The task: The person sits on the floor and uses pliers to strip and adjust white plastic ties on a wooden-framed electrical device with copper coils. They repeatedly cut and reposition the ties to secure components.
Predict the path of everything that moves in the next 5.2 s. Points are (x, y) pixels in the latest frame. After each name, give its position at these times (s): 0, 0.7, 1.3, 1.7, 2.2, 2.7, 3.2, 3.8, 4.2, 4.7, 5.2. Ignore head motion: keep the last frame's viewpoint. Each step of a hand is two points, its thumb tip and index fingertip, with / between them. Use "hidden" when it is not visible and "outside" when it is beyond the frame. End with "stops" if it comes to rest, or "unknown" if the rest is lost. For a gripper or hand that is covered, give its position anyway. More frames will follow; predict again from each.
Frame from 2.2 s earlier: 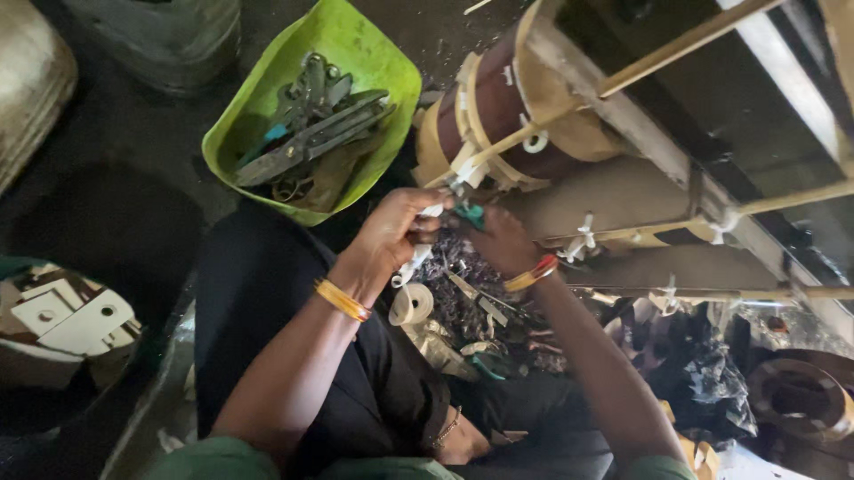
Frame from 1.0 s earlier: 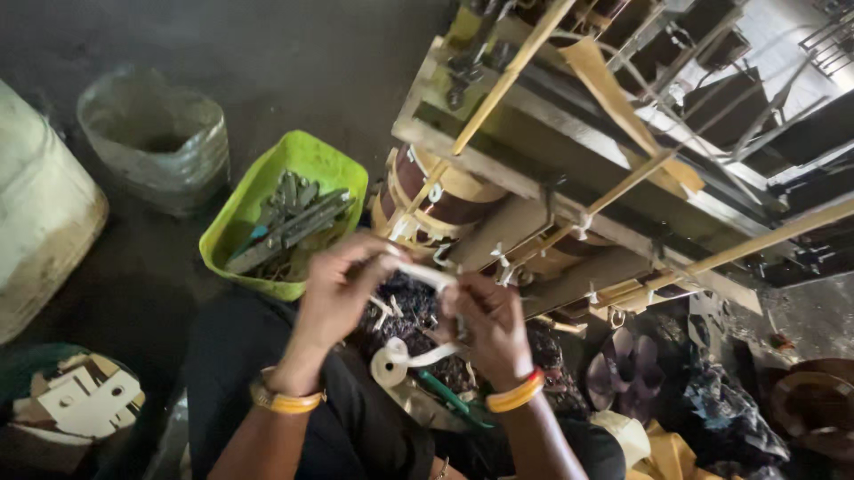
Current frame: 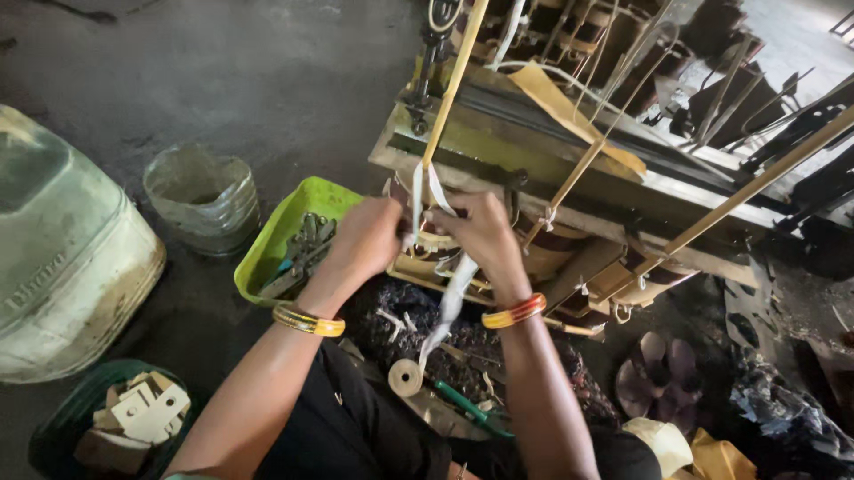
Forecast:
white cloth tape strip: (447, 233) (440, 206) (440, 209) (420, 223) (421, 240) (421, 217) (438, 223) (441, 229) (439, 227) (446, 243) (425, 268)
left hand: (396, 224)/(396, 215) (418, 196)/(421, 186) (409, 187)/(411, 192) (407, 199)/(416, 202) (414, 202)/(422, 210) (416, 221)/(415, 229) (426, 239)/(433, 226) (428, 241)/(430, 239) (425, 237)/(433, 229) (420, 221)/(424, 214) (424, 229)/(429, 207)
right hand: (433, 214)/(438, 202) (435, 203)/(454, 197) (436, 204)/(441, 198) (439, 208)/(433, 212) (440, 248)/(423, 218) (422, 222)/(414, 224) (445, 235)/(442, 227) (457, 245)/(458, 241) (462, 233)/(448, 210) (450, 220)/(437, 211) (448, 242)/(435, 230)

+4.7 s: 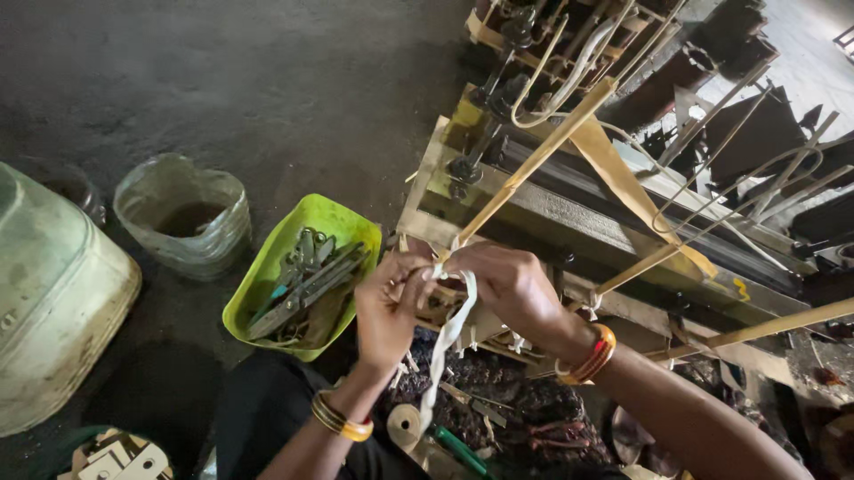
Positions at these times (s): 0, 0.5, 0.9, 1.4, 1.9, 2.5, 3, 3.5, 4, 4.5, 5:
teal-handled cutting pliers: (458, 448) (458, 448) (458, 448) (458, 448) (447, 405) (439, 373) (428, 267) (429, 252) (403, 256) (405, 360) (454, 438)
white cloth tape strip: (456, 300) (430, 329) (469, 310) (457, 333) (418, 289) (393, 277) (383, 296) (381, 283) (382, 289) (412, 367) (522, 389)
left hand: (427, 271)/(432, 264) (431, 280)/(438, 257) (421, 280)/(411, 289) (408, 293)/(419, 293) (394, 256)/(392, 261) (411, 229)/(407, 227) (410, 239)/(413, 249) (399, 232)/(397, 241) (390, 225)/(394, 238) (400, 305)/(401, 317) (490, 361)/(491, 353)
right hand: (463, 273)/(449, 264) (457, 295)/(445, 284) (506, 292)/(494, 266) (481, 310)/(469, 294) (430, 414)/(425, 382) (432, 387)/(428, 377) (424, 291)/(424, 281) (422, 274)/(431, 256) (411, 275)/(413, 252) (427, 375)/(431, 339) (529, 413)/(518, 411)

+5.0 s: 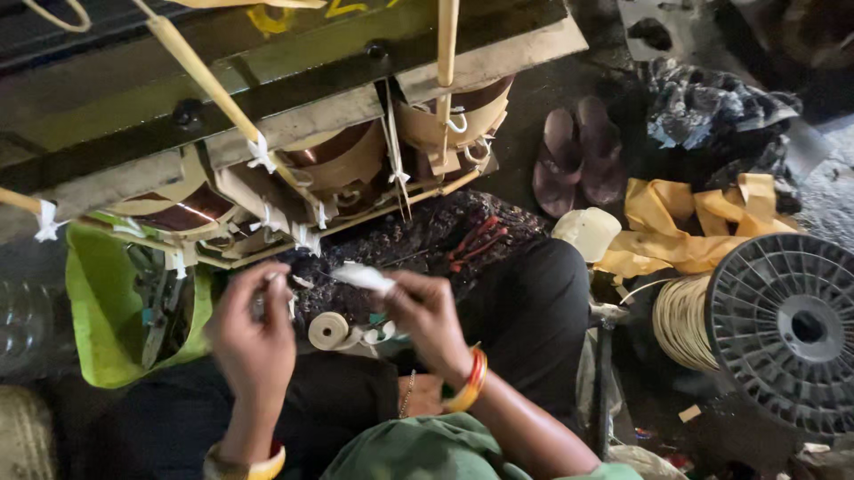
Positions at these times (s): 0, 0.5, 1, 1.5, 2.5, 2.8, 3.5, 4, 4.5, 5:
white cloth tape strip: (358, 277) (426, 263) (413, 291) (402, 251) (412, 199) (411, 209) (412, 201) (414, 199) (407, 201) (399, 202)
left hand: (287, 286)/(290, 274) (423, 210)/(423, 189) (424, 208)/(417, 203) (375, 214)/(375, 214) (398, 196)/(390, 203) (409, 216)/(403, 211) (414, 214)/(408, 209) (418, 213)/(413, 211) (416, 216)/(408, 200) (415, 221)/(404, 203)
right hand: (385, 289)/(376, 294) (424, 200)/(416, 194) (429, 203)/(416, 198) (403, 212)/(399, 213) (405, 208)/(405, 216) (420, 192)/(414, 190) (422, 180)/(415, 190) (420, 189)/(416, 192) (412, 205)/(407, 192) (407, 212)/(399, 196)

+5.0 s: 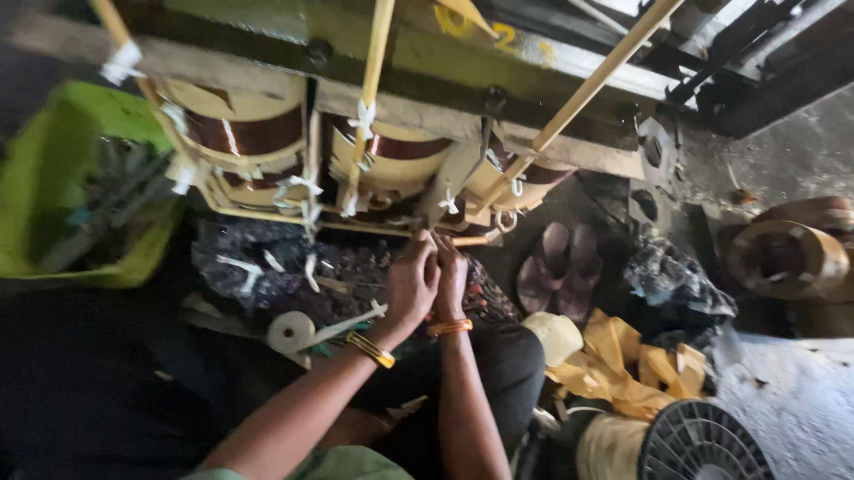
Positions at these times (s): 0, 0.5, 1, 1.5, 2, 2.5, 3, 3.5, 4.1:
white cloth tape strip: (427, 237) (434, 261) (430, 248) (428, 244) (437, 246) (429, 241) (431, 244) (389, 283) (431, 239)
left hand: (433, 261)/(431, 240) (433, 261)/(436, 263) (437, 252)/(429, 256) (429, 250)/(427, 257) (427, 254)/(423, 248) (428, 246)/(427, 249) (415, 253)/(418, 250) (395, 249)/(397, 257) (438, 264)/(433, 257)
right hand: (429, 249)/(429, 232) (442, 274)/(448, 266) (435, 278)/(434, 269) (437, 244)/(432, 246) (438, 251)/(432, 245) (439, 255)/(432, 245) (446, 264)/(443, 263) (433, 289)/(433, 269) (431, 271)/(430, 246)

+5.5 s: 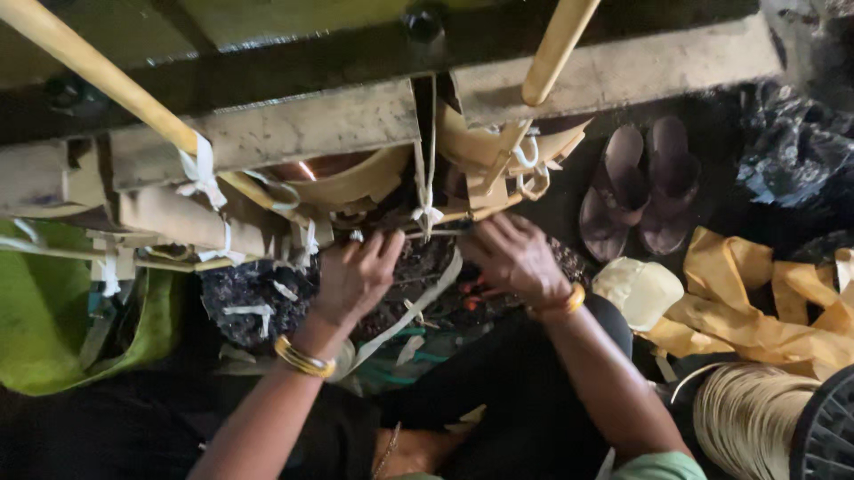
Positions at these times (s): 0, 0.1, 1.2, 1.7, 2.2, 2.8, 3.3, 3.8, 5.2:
teal-handled cutting pliers: (407, 360) (407, 360) (388, 391) (440, 360) (516, 285) (455, 273) (444, 262) (450, 349) hidden
white cloth tape strip: (440, 273) (434, 271) (407, 335) (400, 314) (423, 255) (426, 257) (420, 299) (398, 358) (405, 345)
left hand: (395, 243)/(400, 234) (403, 252)/(399, 246) (424, 313)/(418, 303) (373, 316)/(366, 321) (434, 252)/(408, 232) (425, 256)/(426, 257) (422, 244)/(427, 256) (403, 315)/(411, 310) (460, 241)/(456, 236)
right hand: (472, 278)/(460, 246) (474, 282)/(454, 261) (420, 409)/(409, 395) (404, 391)/(401, 370) (513, 294)/(523, 273) (457, 285)/(454, 263) (451, 266)/(446, 236) (449, 337)/(446, 288) (469, 235)/(456, 217)

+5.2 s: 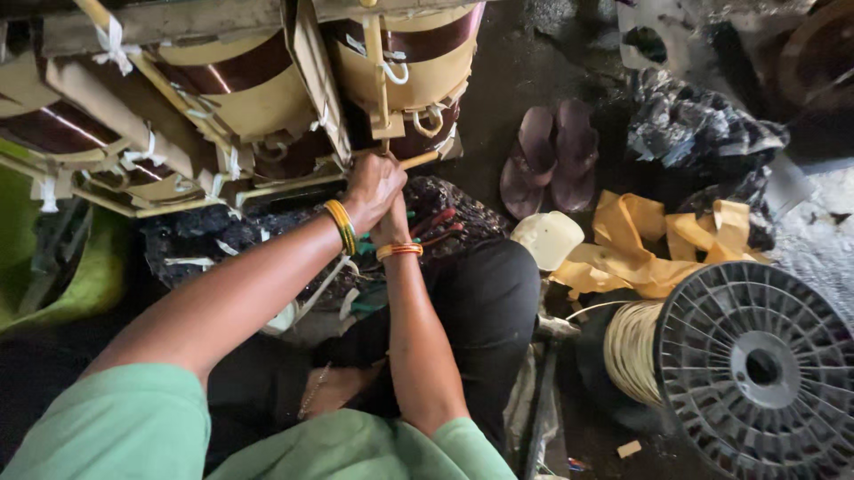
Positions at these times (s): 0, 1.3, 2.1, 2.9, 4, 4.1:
white cloth tape strip: (334, 273) (354, 184) (358, 182) (346, 175) (352, 184) (353, 184)
left hand: (383, 181)/(380, 177) (332, 186)/(329, 190) (335, 179)/(330, 187) (339, 182)/(340, 178) (359, 189)/(358, 196) (357, 189)/(352, 195)
right hand: (387, 169)/(378, 157) (356, 185)/(337, 178) (365, 188)/(360, 189) (349, 188)/(350, 191) (356, 213)/(348, 208) (363, 211)/(354, 208)

